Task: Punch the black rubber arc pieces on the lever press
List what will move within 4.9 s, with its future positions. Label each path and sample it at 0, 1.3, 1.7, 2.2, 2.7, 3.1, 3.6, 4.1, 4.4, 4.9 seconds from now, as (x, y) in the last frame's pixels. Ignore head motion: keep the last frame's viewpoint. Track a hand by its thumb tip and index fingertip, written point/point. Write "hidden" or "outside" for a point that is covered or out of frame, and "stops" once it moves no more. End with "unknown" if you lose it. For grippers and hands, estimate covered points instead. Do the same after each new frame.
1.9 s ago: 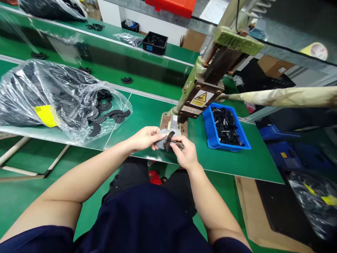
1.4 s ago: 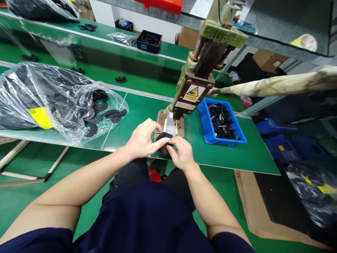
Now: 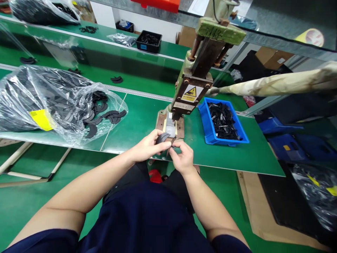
black rubber arc assembly: (165, 140) (152, 84) stops
small black connector strip: hidden hidden hidden (222, 124) (207, 139) (172, 151) (172, 153) (172, 162) (173, 161) (170, 123)
left hand: (171, 143)/(166, 140) (152, 101)/(150, 99) (154, 120)/(151, 117) (154, 122)/(151, 121) (156, 125)/(153, 124) (171, 155)/(175, 148) (170, 157)/(173, 153) (173, 160)/(167, 158) (173, 157)/(169, 153) (167, 124)/(169, 125)
right hand: (169, 148)/(170, 146) (227, 133)/(227, 133) (218, 125)/(223, 123) (216, 124)/(220, 122) (204, 139)/(202, 131) (176, 156)/(178, 141) (175, 158)/(177, 142) (174, 159)/(168, 155) (175, 157)/(170, 150) outside

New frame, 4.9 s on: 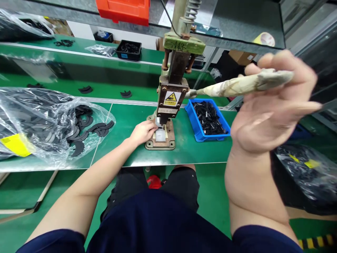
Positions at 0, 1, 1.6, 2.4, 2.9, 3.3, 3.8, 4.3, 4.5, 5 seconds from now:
cloth-wrapped press lever: (237, 85) (194, 119) (194, 119) (195, 120) (197, 121) (198, 121) (194, 120) stops
black rubber arc piece: hidden hidden (106, 121) (124, 121) (156, 127) stops
black rubber arc piece: hidden hidden hidden hidden hidden hidden hidden (97, 122) (98, 115) (145, 126)
left hand: (156, 128)/(158, 129) (127, 123)/(126, 119) (112, 122)/(110, 118) (126, 119)/(124, 122) (161, 124)/(155, 125) (162, 126)/(158, 125) (141, 131)/(142, 130) (98, 124)/(98, 122) (101, 118)/(102, 117) (147, 128)/(144, 131)
right hand: (302, 109)/(270, 63) (190, 149)/(193, 153) (191, 148)/(194, 153) (191, 147)/(193, 152) (192, 149)/(193, 152) (192, 149)/(194, 153) (191, 148)/(194, 152) stops

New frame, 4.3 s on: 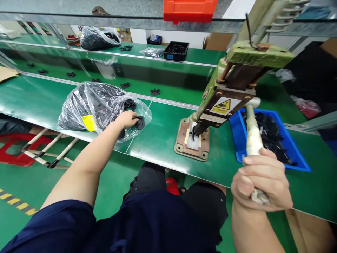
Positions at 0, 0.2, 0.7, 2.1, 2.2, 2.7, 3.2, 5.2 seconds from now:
cloth-wrapped press lever: (254, 141) (253, 140) (253, 141) (255, 142) (254, 142) (253, 142) (256, 140) outside
black rubber arc piece: (193, 133) (193, 133) (193, 133) (193, 133) (193, 133) (193, 133) (193, 133) (183, 136)
black rubber arc piece: (137, 117) (140, 112) (178, 131) (189, 132) (189, 131) (187, 131) (187, 132) (177, 135)
left hand: (137, 120)/(137, 118) (141, 114)/(142, 114) (180, 133)/(176, 135) (194, 133)/(189, 135) (194, 133)/(189, 135) (193, 132)/(188, 133) (194, 133)/(191, 134) (184, 133)/(179, 136)
right hand: (237, 173)/(243, 181) (238, 173)/(243, 181) (240, 174)/(243, 181) (245, 178)/(244, 183) (244, 178)/(244, 183) (242, 178)/(245, 183) (242, 176)/(247, 182) (258, 140)/(294, 127)

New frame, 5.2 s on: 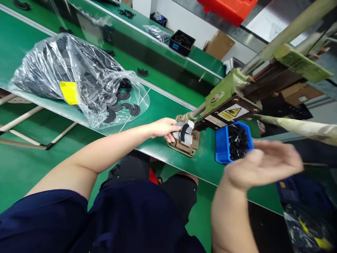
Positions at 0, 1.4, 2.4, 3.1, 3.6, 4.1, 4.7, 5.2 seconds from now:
black rubber arc piece: (184, 131) (210, 167) (206, 164) (193, 156) (181, 94) (181, 89) stops
black rubber arc piece: (177, 129) (192, 160) (189, 157) (179, 152) (177, 94) hidden hidden hidden
small black connector strip: hidden hidden hidden hidden hidden hidden (245, 156) (209, 160)
left hand: (186, 129)/(179, 131) (202, 156)/(189, 160) (199, 156)/(183, 160) (189, 152)/(182, 149) (180, 92)/(176, 93) (171, 116)/(169, 114) (173, 125)/(168, 124) (179, 148)/(179, 142)
right hand: (257, 148)/(284, 143) (199, 164)/(200, 161) (195, 159)/(193, 157) (185, 157)/(184, 152) (199, 166)/(198, 162) (251, 162)/(248, 161) (238, 151)/(242, 152) (205, 161)/(201, 157)

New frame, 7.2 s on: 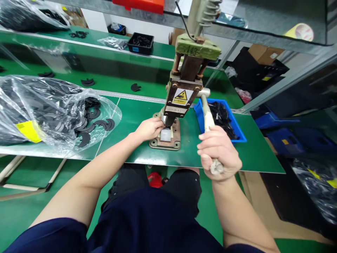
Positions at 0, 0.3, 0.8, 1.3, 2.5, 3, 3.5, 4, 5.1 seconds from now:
black rubber arc piece: hidden (108, 123) (114, 119) (137, 121) hidden (163, 126) stops
black rubber arc piece: hidden hidden hidden hidden hidden hidden hidden (110, 118) (159, 124)
left hand: (163, 127)/(166, 128) (147, 127)/(150, 123) (118, 124)/(112, 116) (144, 123)/(135, 124) unknown

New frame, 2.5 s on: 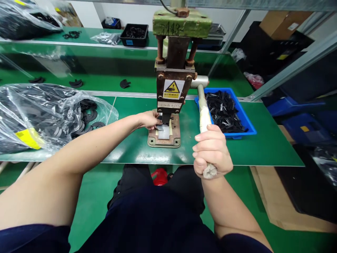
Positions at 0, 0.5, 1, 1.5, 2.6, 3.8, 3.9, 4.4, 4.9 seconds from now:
cloth-wrapped press lever: (205, 119) (206, 118) (204, 115) (205, 115) (204, 117) (213, 110) (256, 95) (281, 58) (281, 58)
small black connector strip: hidden hidden hidden hidden hidden hidden hidden (158, 143) (164, 151)
black rubber arc piece: hidden (160, 124) (159, 122) (159, 122) (159, 122) (159, 122) (158, 122) (143, 145) (150, 156)
black rubber arc piece: hidden hidden hidden (107, 119) (156, 121) (156, 123) (155, 123) (144, 143) (149, 152)
right hand: (198, 159)/(195, 157) (197, 157)/(195, 156) (196, 155)/(197, 154) (196, 154)/(197, 155) (197, 155)/(197, 156) (219, 145)/(219, 135) (250, 111)/(287, 68) (153, 146)/(156, 140) (156, 151)/(159, 151)

